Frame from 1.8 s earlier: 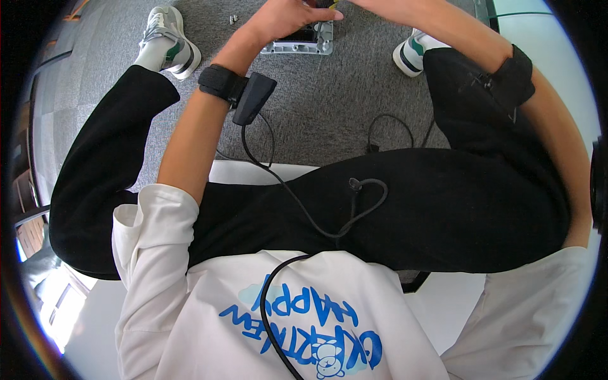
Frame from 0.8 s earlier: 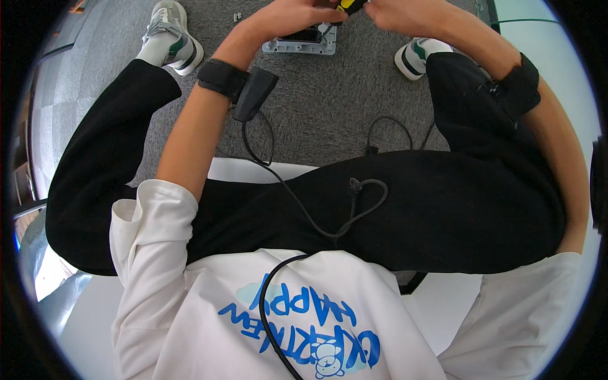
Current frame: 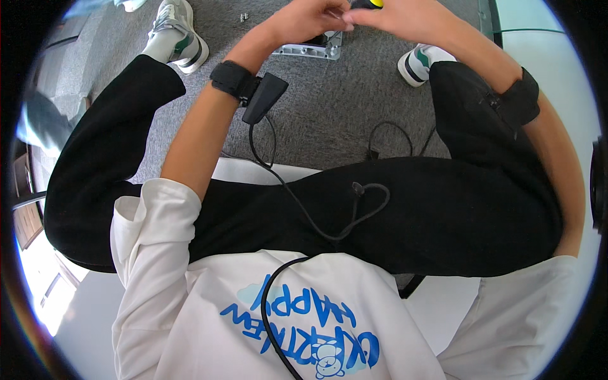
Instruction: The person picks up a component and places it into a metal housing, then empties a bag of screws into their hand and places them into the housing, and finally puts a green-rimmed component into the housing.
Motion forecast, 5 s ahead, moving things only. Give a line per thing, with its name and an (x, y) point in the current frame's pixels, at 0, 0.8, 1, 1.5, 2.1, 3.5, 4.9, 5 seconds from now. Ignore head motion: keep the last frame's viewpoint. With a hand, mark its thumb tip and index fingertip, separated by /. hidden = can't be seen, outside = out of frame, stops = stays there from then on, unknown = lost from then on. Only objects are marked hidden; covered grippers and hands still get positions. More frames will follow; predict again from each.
black and yellow screwdriver: (364, 5) (358, 22) (357, 21) (354, 21) (360, 20) (357, 17) (350, 18) (351, 19)
left hand: (345, 29)/(343, 20) (355, 36)/(349, 20) (352, 38)/(350, 21) (355, 40)/(345, 21) (357, 41)/(349, 16) (347, 38)/(351, 29) (341, 43)/(336, 29) (339, 41)/(329, 23)
right hand: (350, 13)/(345, 1) (350, 10)/(363, 6) (355, 18)/(358, 5) (361, 17)/(372, 12) (372, 21)/(366, 8) (363, 23)/(353, 13) (355, 35)/(352, 30) (352, 26)/(358, 18)

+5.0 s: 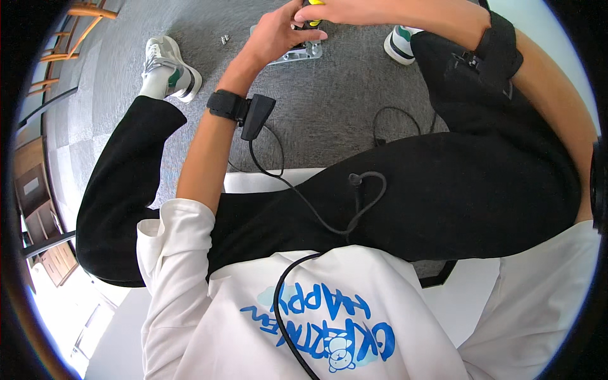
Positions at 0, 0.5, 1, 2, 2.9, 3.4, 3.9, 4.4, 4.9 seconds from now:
black and yellow screwdriver: (314, 9) (313, 14) (312, 15) (317, 27) (310, 21) (342, 19) (347, 16) (356, 13) (343, 23)
left hand: (317, 33)/(303, 19) (299, 29)/(303, 21) (310, 32)/(316, 20) (319, 38)/(320, 24) (302, 42)/(303, 24) (303, 46)/(304, 43) (299, 40)/(296, 37) (256, 16)/(249, 15) (239, 44)/(230, 49)
right hand: (317, 16)/(322, 7) (322, 19)/(304, 16) (320, 12)/outside (306, 16)/(320, 1) (323, 14)/(315, 8) (364, 9)/(345, 1) (369, 6)/outside (369, 17)/(355, 6) (356, 24)/(339, 13)

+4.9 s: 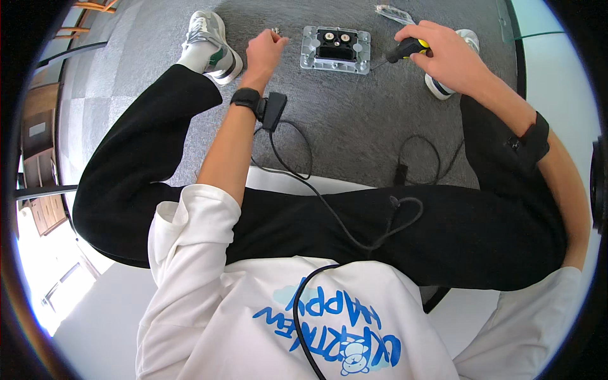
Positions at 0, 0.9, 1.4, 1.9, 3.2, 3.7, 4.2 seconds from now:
black and yellow screwdriver: (404, 49) (407, 47) (404, 52) (403, 55) (408, 41) outside hidden
left hand: (287, 38)/(276, 41) (279, 53)/(273, 48) (275, 33)/(271, 33) (273, 32)/(272, 29) (263, 29)/(265, 22) (269, 5)/outside (326, 29)/(317, 35)
right hand: (416, 54)/(403, 38) (419, 54)/(407, 39) (420, 60)/(407, 47) (418, 64)/(405, 50) (418, 48)/(411, 32) outside unknown

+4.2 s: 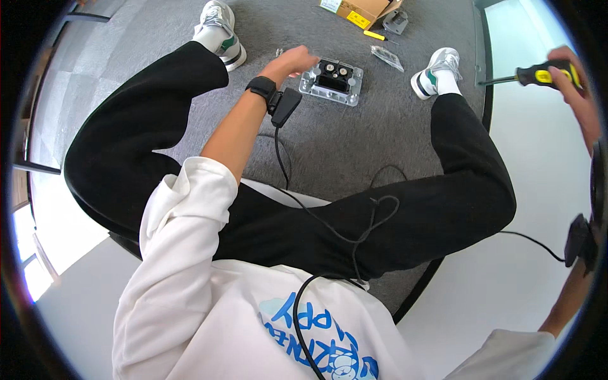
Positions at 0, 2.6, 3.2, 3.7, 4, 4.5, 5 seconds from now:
gray metal housing with green rim: (332, 83) (331, 76) (334, 73) (361, 83) (375, 99) (369, 104) (370, 103)
black connector insert: (334, 76) (347, 78) (352, 79) (379, 89) (371, 87) (367, 96) (368, 99)
left hand: (315, 61)/(303, 65) (347, 63)/(337, 65) (349, 70)/(331, 71) (360, 88)/(360, 66) (364, 75)/(359, 74) (350, 108)/(361, 83) (349, 109)/(364, 82)

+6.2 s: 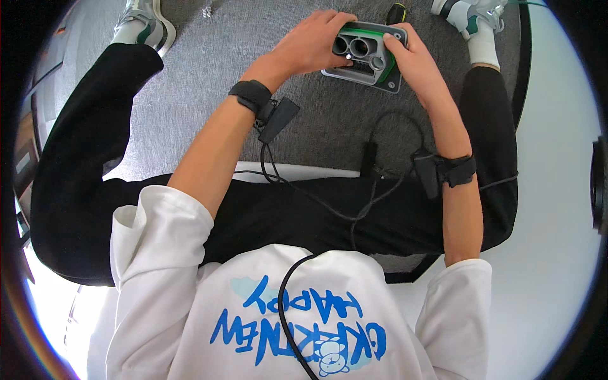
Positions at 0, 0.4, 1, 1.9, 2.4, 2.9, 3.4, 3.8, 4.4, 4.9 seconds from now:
gray metal housing with green rim: (364, 55) (365, 54) (355, 52) (281, 49) (267, 46) (283, 1) outside outside outside outside
black connector insert: (357, 55) (355, 57) (350, 51) (342, 43) (342, 44) (349, 56) (324, 44) (307, 80) stops
left hand: (347, 58)/(355, 19) (341, 57)/(354, 22) (325, 54)/(345, 23) (265, 13)/(280, 6) (255, 40)/(263, 22) (263, 2)/outside outside outside outside (298, 89)/(321, 59)
right hand: (385, 36)/(384, 35) (382, 36)/(380, 31) (394, 29)/(375, 35) (361, 51)/(370, 30) (355, 53)/(364, 28) (368, 59)/(374, 38) (329, 40)/(333, 18) (284, 91)/(277, 79) outside outside

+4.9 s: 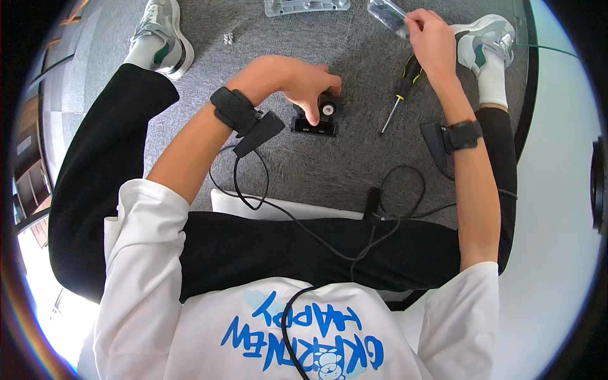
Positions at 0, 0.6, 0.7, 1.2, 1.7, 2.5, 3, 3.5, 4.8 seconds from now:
black connector insert: (318, 116) (311, 91) (313, 93) (311, 102) stops
small clear plastic bag of parts: (389, 17) (392, 44) (395, 44) (385, 46) (382, 54) (381, 54) (366, 65) (371, 80) (392, 74)
left hand: (309, 123)/(331, 93) (309, 89)/(321, 70) (308, 92)/(319, 72) (305, 105)/(317, 81) (305, 109)/(316, 85) (368, 56)/(353, 57) (361, 52)/(358, 64) (368, 63)/(360, 73) (407, 45)/(397, 51)
right hand: (408, 18)/(410, 16) (415, 47)/(415, 45) (415, 46)/(415, 44) (406, 50)/(405, 49) (395, 58)/(396, 52) (393, 51)/(393, 49) (368, 60)/(370, 58) (378, 65)/(379, 67) (388, 52)/(394, 46)

